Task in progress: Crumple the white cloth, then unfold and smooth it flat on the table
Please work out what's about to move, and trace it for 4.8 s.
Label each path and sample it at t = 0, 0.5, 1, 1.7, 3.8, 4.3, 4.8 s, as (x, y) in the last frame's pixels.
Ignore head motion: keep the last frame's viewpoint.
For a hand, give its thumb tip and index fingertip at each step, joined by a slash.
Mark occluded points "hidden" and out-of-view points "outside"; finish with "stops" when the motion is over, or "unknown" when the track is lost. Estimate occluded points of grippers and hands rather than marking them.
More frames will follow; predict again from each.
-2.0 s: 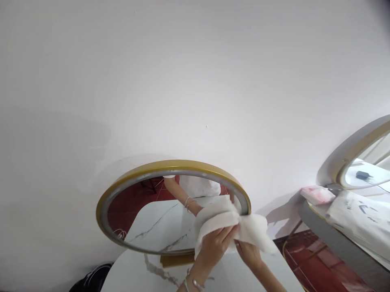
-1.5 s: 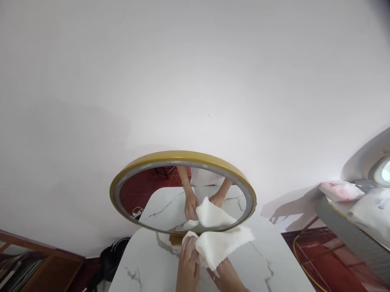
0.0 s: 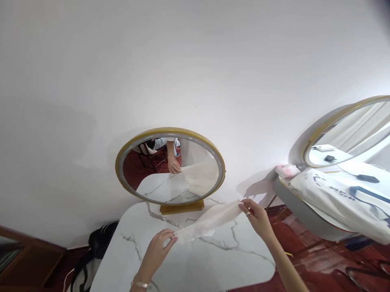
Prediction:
white cloth: (209, 221) (222, 240) (236, 251) (223, 230) (228, 230) (232, 220) (233, 243)
left hand: (177, 235)/(176, 244) (169, 233)/(168, 235) (188, 219)/(194, 225) (207, 222)/(206, 209) unknown
right hand: (240, 204)/(241, 206) (272, 218)/(274, 221) (277, 216)/(280, 213) (229, 222)/(232, 213) (238, 241)/(238, 225) (238, 219)/(238, 208) (244, 262)/(244, 244)

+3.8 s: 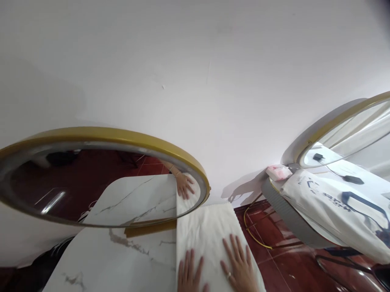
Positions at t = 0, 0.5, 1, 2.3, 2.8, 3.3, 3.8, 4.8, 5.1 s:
white cloth: (211, 247) (217, 236) (216, 266) (209, 275) (160, 289) (170, 286) outside outside (110, 265)
right hand: (223, 261)/(223, 241) (224, 234)/(224, 219) (229, 288)/(230, 268) (217, 281)/(218, 258) outside/(163, 289) outside/(171, 284) outside (115, 259)/(120, 238) (122, 231)/(130, 217)

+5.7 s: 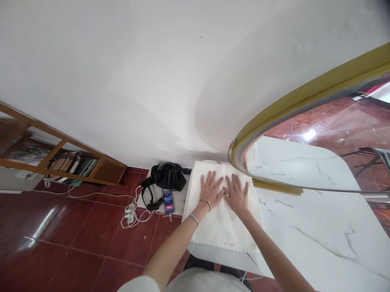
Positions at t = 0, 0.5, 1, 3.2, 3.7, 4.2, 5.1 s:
white cloth: (222, 207) (217, 194) (221, 231) (257, 215) (264, 220) outside outside
left hand: (224, 191)/(224, 178) (209, 186)/(208, 174) (211, 245)/(210, 224) unknown
right hand: (227, 188)/(227, 177) (221, 176)/(220, 171) (217, 252)/(217, 231) (268, 239)/(260, 229) unknown

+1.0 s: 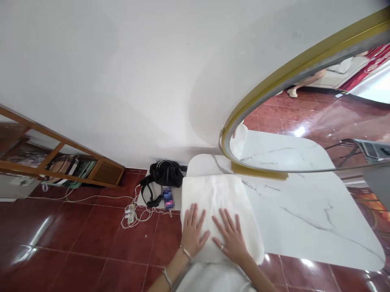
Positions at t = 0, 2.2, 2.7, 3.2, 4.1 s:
white cloth: (217, 216) (249, 200) (256, 204) (353, 236) (385, 107)
right hand: (214, 235)/(213, 216) (259, 221)/(252, 213) unknown

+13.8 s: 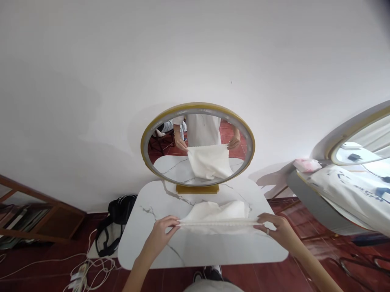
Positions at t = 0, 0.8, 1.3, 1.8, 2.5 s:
white cloth: (216, 219) (223, 220) (254, 238) (247, 229) (245, 220)
left hand: (181, 225)/(182, 230) (177, 203)/(178, 205) (186, 224)/(185, 226) (211, 192)/(215, 194) (229, 195)/(223, 186)
right hand: (255, 227)/(258, 228) (267, 207)/(268, 204) (343, 256)/(342, 258) (271, 194)/(267, 195) (242, 198)/(240, 189)

